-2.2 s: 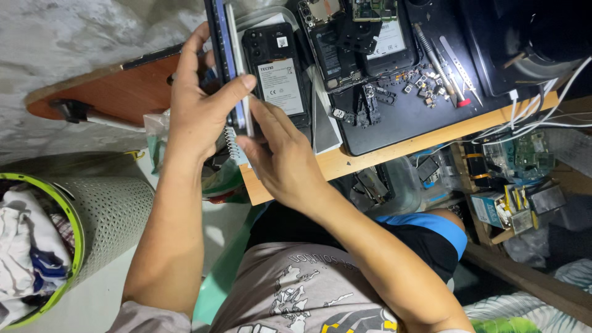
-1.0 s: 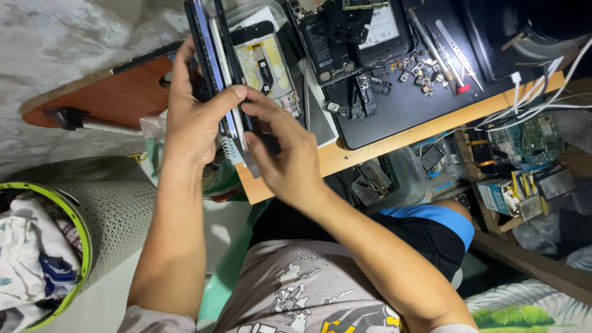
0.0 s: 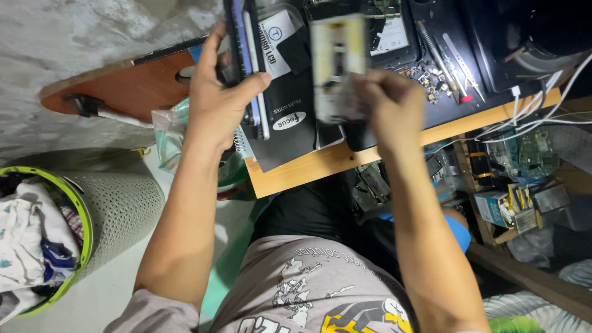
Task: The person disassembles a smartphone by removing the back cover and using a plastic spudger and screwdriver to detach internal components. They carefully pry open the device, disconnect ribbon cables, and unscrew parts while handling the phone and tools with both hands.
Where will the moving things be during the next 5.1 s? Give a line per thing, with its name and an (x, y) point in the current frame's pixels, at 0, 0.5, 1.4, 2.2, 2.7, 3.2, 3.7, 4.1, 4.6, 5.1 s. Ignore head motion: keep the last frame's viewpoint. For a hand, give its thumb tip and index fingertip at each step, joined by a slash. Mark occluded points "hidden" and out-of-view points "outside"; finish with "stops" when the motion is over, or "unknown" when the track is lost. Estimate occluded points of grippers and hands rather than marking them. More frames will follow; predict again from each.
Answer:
stack of smartphones: (248, 63) (275, 43) (274, 59) stops
phone frame with orange ribbon cable: (339, 69) (417, 155) (415, 200) (398, 169) (400, 176) (400, 175) (411, 189) (413, 187) (411, 185) (416, 183)
left hand: (263, 80)/(227, 23) (294, 84)/(269, 19) (388, 170)/(395, 147) (376, 164)/(392, 161) (376, 157)/(412, 167) (381, 161)/(409, 167) (413, 213)/(412, 158) (418, 208)/(414, 158) (418, 208)/(413, 153) (394, 177)/(420, 180)
right hand: (365, 82)/(355, 78) (429, 175)/(426, 170) (433, 179)/(422, 175) (398, 208)/(403, 182) (418, 193)/(441, 175) (417, 193)/(428, 195) (414, 197)/(416, 188) (409, 201)/(409, 195) (406, 203)/(407, 200) (406, 221)/(410, 215)

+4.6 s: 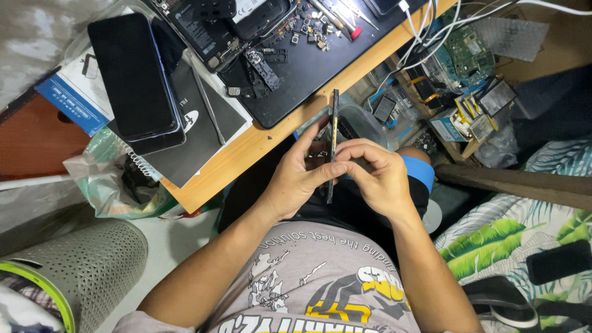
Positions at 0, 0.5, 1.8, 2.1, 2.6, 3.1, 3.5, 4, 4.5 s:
phone frame with orange ribbon cable: (332, 146) (331, 144) (325, 140) (325, 141) (326, 143) (326, 139) (312, 135) (320, 139) (315, 139)
left hand: (343, 167)/(328, 112) (309, 147)/(342, 137) (329, 181)/(333, 131) (329, 179)/(333, 130) (327, 179)/(331, 129) (321, 181)/(330, 133) (303, 160)/(327, 124) (309, 169)/(327, 127) (306, 171)/(323, 128)
right hand: (341, 164)/(341, 160) (340, 184)/(339, 177) (332, 135)/(336, 124) (330, 135)/(336, 129) (332, 132)/(338, 128) (332, 177)/(337, 174) (296, 206)/(303, 202) (357, 147)/(360, 134) (342, 136)/(345, 128)

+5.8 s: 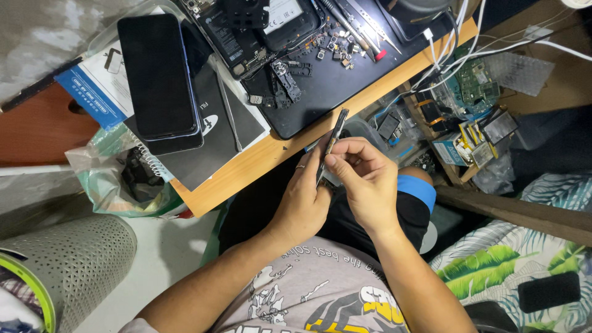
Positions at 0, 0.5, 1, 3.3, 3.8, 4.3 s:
phone frame with orange ribbon cable: (331, 148) (336, 145) (325, 149) (334, 158) (342, 168) (343, 170)
small clear bottle with rubber bands: hidden hidden hidden hidden (359, 183) (369, 201)
left hand: (320, 183)/(324, 134) (318, 182)/(324, 132) (321, 184)/(325, 142) (333, 188)/(342, 152) (343, 200)/(346, 154) (338, 210)/(345, 163)
right hand: (332, 159)/(333, 149) (341, 154)/(336, 149) (346, 153)/(343, 148) unknown

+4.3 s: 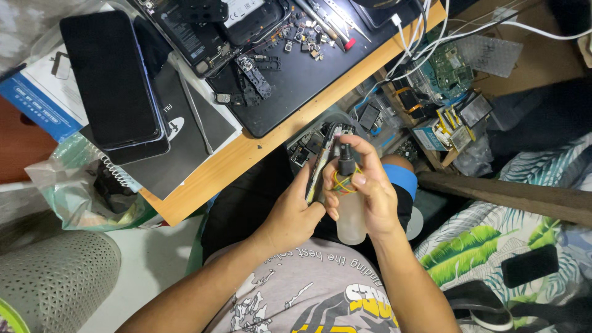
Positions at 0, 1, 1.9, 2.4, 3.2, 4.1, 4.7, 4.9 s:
phone frame with orange ribbon cable: (323, 164) (326, 165) (328, 163) (326, 158) (329, 154) stops
small clear bottle with rubber bands: (349, 194) (341, 181) (342, 179) (340, 180) (341, 182) (336, 183) (335, 184) (339, 182)
left hand: (320, 205)/(325, 156) (325, 195)/(326, 152) (323, 195)/(327, 151) (312, 187)/(318, 145) (313, 184)/(317, 144) (310, 186)/(303, 138) stops
right hand: (358, 176)/(345, 139) (332, 177)/(350, 144) (333, 175)/(349, 142) (330, 180)/(345, 147) (331, 182)/(345, 149) (326, 185)/(337, 154) (326, 189)/(335, 157) (330, 183)/(342, 152)

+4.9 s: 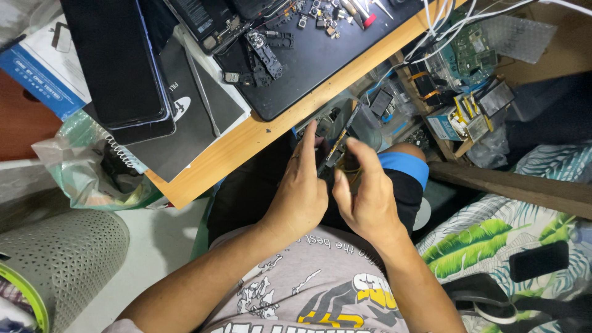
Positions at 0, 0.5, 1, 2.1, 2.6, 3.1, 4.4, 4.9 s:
phone frame with orange ribbon cable: (339, 139) (339, 142) (337, 141) (322, 144) (329, 143) (309, 138) (306, 156) (304, 153)
small clear bottle with rubber bands: (350, 172) (358, 163) (355, 168) outside hidden hidden hidden hidden
thin perforated metal tool: (380, 6) (380, 6) (380, 6) (380, 6) (380, 6) (380, 6) (380, 6) outside
left hand: (317, 176)/(309, 122) (317, 181)/(312, 124) (318, 178)/(311, 124) (323, 178)/(321, 132) (326, 179)/(338, 138) (300, 146)/(324, 130) (282, 147)/(321, 145) (282, 145)/(321, 142)
right hand: (340, 173)/(355, 141) (347, 161)/(370, 130) (343, 167)/(362, 134) outside unknown

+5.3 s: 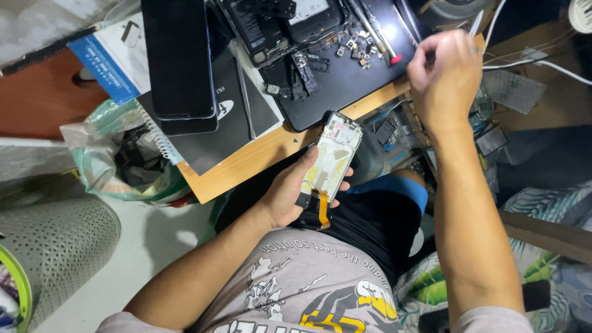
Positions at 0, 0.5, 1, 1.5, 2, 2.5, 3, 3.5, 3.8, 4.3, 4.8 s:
phone frame with orange ribbon cable: (329, 163) (331, 160) (335, 159) (335, 146) (341, 151) (336, 149) (342, 152) (332, 159) (334, 165) (335, 163) (340, 161)
thin perforated metal tool: (464, 42) (390, 128) (376, 131) (434, 117) (386, 123) (387, 122) (382, 125) (409, 97) (406, 39) (429, 92) (458, 158)
left hand: (311, 148)/(343, 153) (314, 146)/(345, 152) (315, 142)/(350, 148) (310, 129)/(349, 134) (324, 142)/(354, 146) (315, 139)/(349, 140) (325, 148)/(351, 145) (316, 150)/(344, 149) (315, 156)/(344, 155) (314, 154)/(344, 152) (316, 147)/(353, 150)
right hand: (424, 57)/(425, 56) (386, 135)/(388, 118) (377, 130)/(377, 127) (439, 110)/(428, 114) (353, 136)/(359, 136) (362, 134)/(360, 136) (354, 141)/(360, 139) (384, 106)/(383, 109) (400, 37)/(401, 42) (399, 19)/(404, 19) (464, 146)/(431, 137)

